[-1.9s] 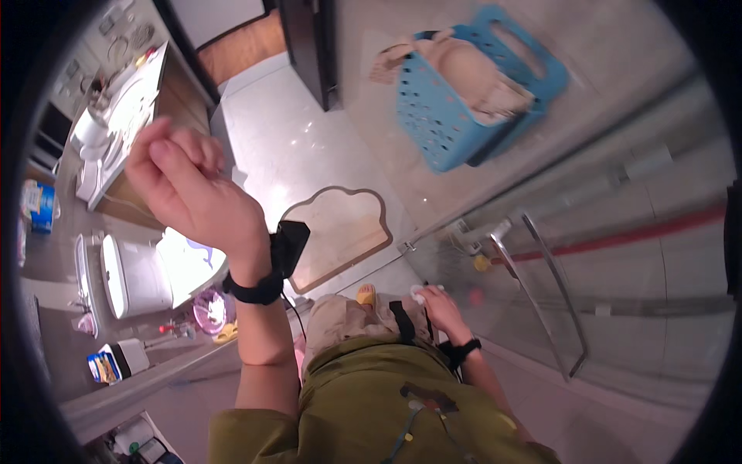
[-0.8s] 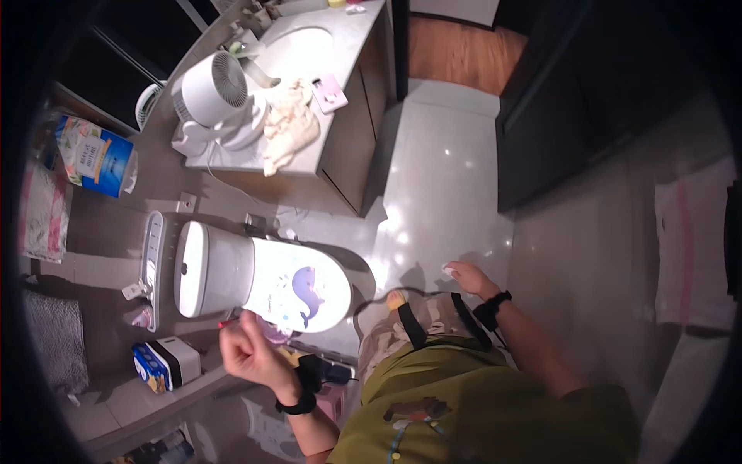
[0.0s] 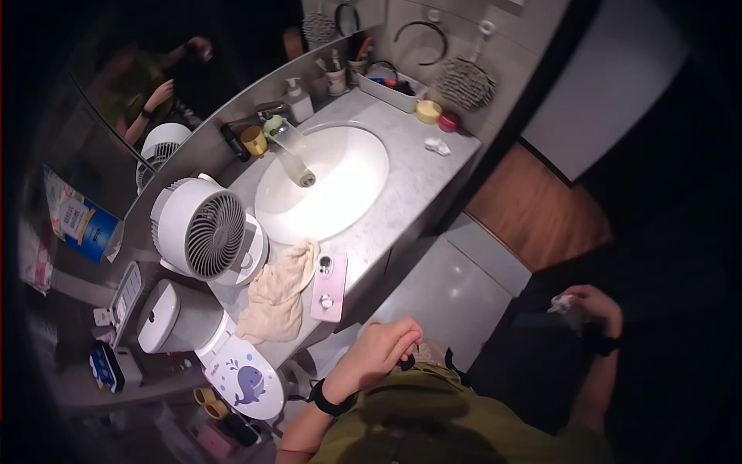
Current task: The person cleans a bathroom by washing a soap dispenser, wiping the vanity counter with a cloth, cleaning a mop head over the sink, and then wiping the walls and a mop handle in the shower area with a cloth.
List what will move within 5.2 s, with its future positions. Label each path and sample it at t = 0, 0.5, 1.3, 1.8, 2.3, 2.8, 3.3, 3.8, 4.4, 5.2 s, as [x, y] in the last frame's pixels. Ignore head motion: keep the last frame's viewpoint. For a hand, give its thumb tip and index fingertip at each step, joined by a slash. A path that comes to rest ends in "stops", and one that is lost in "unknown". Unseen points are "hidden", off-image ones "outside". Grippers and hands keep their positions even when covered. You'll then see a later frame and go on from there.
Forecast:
large white wipe: [563, 306] [425, 228] [395, 210] [392, 201] [383, 195] [392, 204] [390, 211] [386, 218] [381, 226] [394, 238]
chrome faucet lever: hidden [291, 124] [414, 106] [409, 96] [409, 96] [409, 96] [409, 96] [409, 96] [409, 96] [408, 139]
left hand: [416, 331]/[414, 339] [396, 238]/[379, 222] [382, 198]/[379, 198] [378, 189]/[386, 185] [377, 193]/[377, 187] [387, 194]/[387, 190] [379, 195]/[388, 192] [372, 199]/[375, 205] [365, 201]/[364, 194] [407, 241]/[404, 233]
right hand: [568, 300]/[560, 298] [425, 186]/[410, 197] [446, 109]/[433, 109] [446, 142]/[434, 140] [384, 188]/[375, 187] [391, 189]/[385, 203] [390, 207]/[384, 203] [377, 197]/[361, 210] [380, 202]/[367, 215] [431, 174]/[421, 141]

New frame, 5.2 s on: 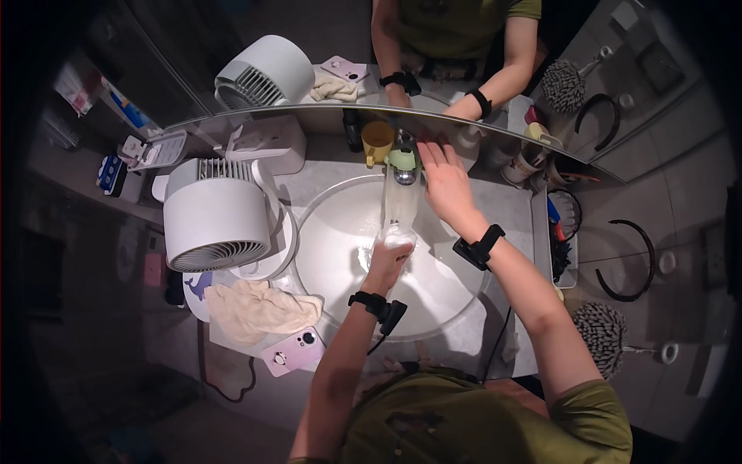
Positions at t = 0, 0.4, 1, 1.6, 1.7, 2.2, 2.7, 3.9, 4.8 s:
large white wipe: [397, 237] [388, 245] [366, 225] [364, 235] [364, 234] [367, 233] [370, 232] [368, 265] [346, 258]
white pump soap dispenser: [467, 145] [467, 145] [467, 145] [467, 145] [467, 145] [467, 145] [467, 145] [404, 127] [472, 154]
chrome faucet lever: [410, 138] [356, 130] stops
left hand: [410, 240]/[407, 232] [390, 238]/[397, 240] [383, 238]/[376, 235] [379, 242]/[374, 246] [388, 256]/[376, 258] [387, 243]/[379, 246] [385, 235]/[369, 232] [385, 272]/[377, 264] [368, 259]/[356, 248]
right hand: [434, 173]/[423, 140] [423, 206]/[394, 184] [374, 222]/[372, 212] [378, 235]/[346, 225] [377, 247]/[352, 242] [371, 230]/[373, 225] [377, 227]/[368, 214] [394, 120]/[409, 106] [418, 174]/[418, 165]

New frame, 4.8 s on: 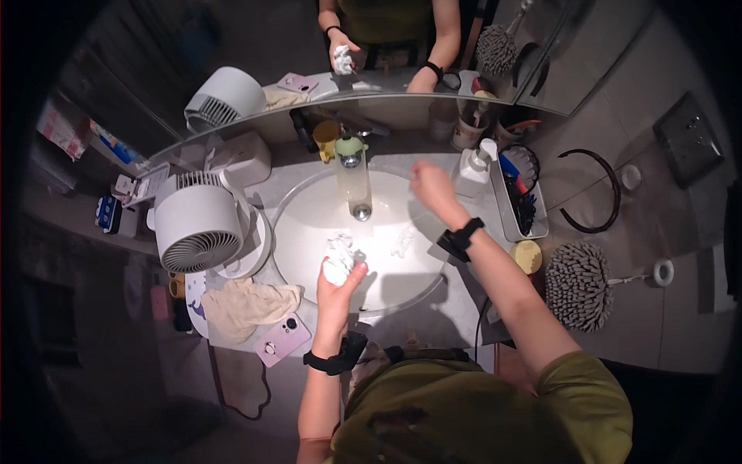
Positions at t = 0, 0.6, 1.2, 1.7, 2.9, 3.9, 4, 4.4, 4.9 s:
large white wipe: [340, 260] [367, 256] [352, 277] [354, 281] [363, 275] [373, 247] [378, 244] [384, 232] [414, 216]
light blue electric toothbrush: hidden hidden hidden hidden [494, 194] [478, 192] stops
left hand: [363, 263]/[350, 250] [370, 251]/[374, 247] [369, 276]/[366, 274] [370, 287]/[369, 283] [370, 272]/[352, 251] [344, 252]/[352, 246] [339, 252]/[348, 246] [335, 241]/[346, 231] [362, 243]/[375, 247]
right hand: [417, 181]/[418, 172] [383, 261]/[379, 262] [374, 138]/[375, 117] [399, 148]/[408, 136] [483, 200]/[497, 194] [401, 222]/[394, 222] [403, 215]/[391, 215] [415, 197]/[386, 196] [408, 176]/[395, 177]

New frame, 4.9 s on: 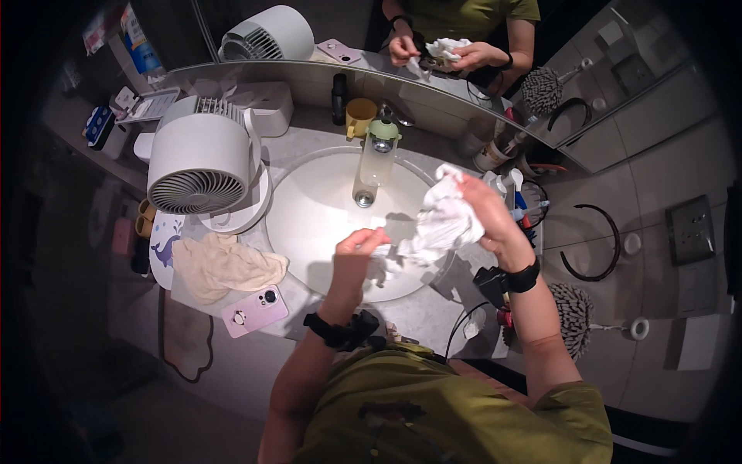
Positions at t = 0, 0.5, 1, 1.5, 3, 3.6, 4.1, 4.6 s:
large white wipe: [442, 220] [373, 243] [407, 255] [405, 227] hidden hidden [384, 97] [424, 115]
small white wipe piece: hidden hidden hidden hidden [349, 273] [346, 297] stops
left hand: [381, 232]/[390, 240] [359, 219]/[373, 223] [420, 254]/[414, 234] [379, 233]/[377, 229] [355, 284]/[355, 274] [354, 292]/[354, 284] [350, 296]/[351, 290] [336, 295]/[338, 289]
right hand: [449, 181]/[433, 177] [437, 197]/[425, 204] [409, 243]/[393, 228] [436, 196]/[430, 180] [423, 98]/[418, 85] [412, 114]/[408, 94] [407, 121]/[403, 102] [436, 120]/[430, 112]

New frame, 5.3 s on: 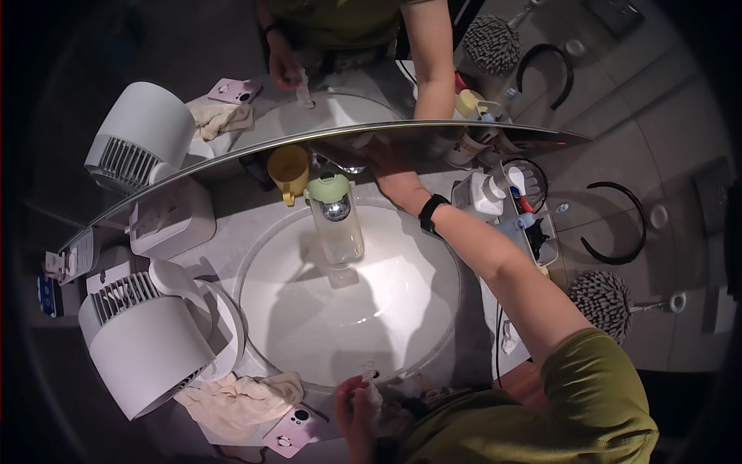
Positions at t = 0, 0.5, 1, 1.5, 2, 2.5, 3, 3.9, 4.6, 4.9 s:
large white wipe: [369, 145] [359, 112] [347, 72] [366, 77] [374, 117] [381, 150] [378, 202] [335, 157] [359, 198] [410, 197]
small white wipe piece: [372, 391] [375, 397] [367, 384] [355, 382] [366, 407] [375, 414] [380, 392] [387, 387] [384, 392] [380, 404]
left hand: [361, 388]/[358, 378] [364, 390]/[362, 380] [374, 392]/[370, 382] [364, 389]/[362, 380] [359, 399]/[354, 388] [359, 404]/[356, 392] [362, 392]/[362, 382] [369, 382]/[369, 375] [364, 389]/[366, 379] [363, 386]/[364, 376]
right hand: [374, 164]/[363, 145] [399, 111]/[403, 113] [382, 97]/[338, 81] [399, 91]/[357, 73] [383, 168]/[371, 151] [371, 156]/[371, 149] [378, 208]/[373, 202] [335, 170]/[329, 162] [374, 218]/[369, 196] [402, 214]/[402, 199]

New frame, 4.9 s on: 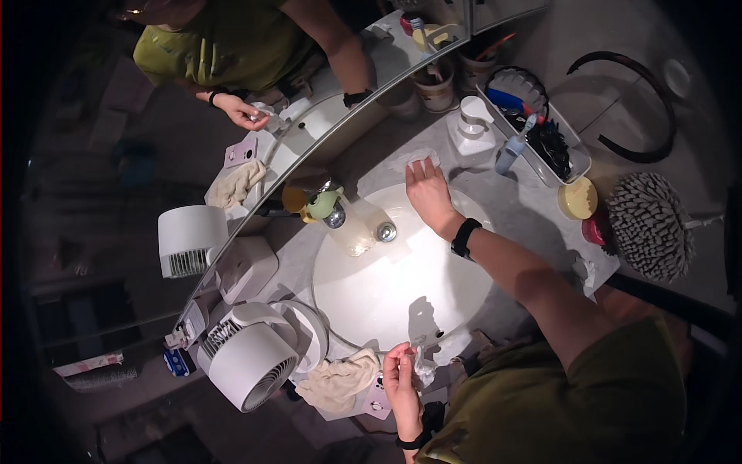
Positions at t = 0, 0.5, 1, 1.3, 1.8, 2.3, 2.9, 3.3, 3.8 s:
large white wipe: [420, 161] [457, 182] [489, 224] [471, 180] [449, 193] [452, 202] [460, 198] [476, 218] [465, 187]
small white wipe piece: [423, 365] [420, 254] hidden hidden hidden [445, 291] [451, 284] [440, 263] [427, 242]
white pump soap dispenser: [471, 128] [471, 128] [465, 136] [452, 153] [417, 213] [426, 233] [405, 241] [430, 262] [425, 202]
left hand: [404, 352]/[408, 342] [440, 251]/[420, 229] [476, 168]/[442, 117] [464, 175]/[429, 153] [449, 232]/[395, 220] [444, 248]/[403, 224] [422, 250]/[393, 226] [430, 299]/[401, 252] [448, 228]/[414, 207]
right hand: [420, 180]/[414, 166] [482, 200]/[465, 182] [525, 249]/[502, 230] [493, 222]/[472, 203] [464, 226]/[446, 202] [451, 207]/[428, 206] [470, 230]/[457, 191] [458, 214]/[431, 227] [450, 197]/[438, 188]

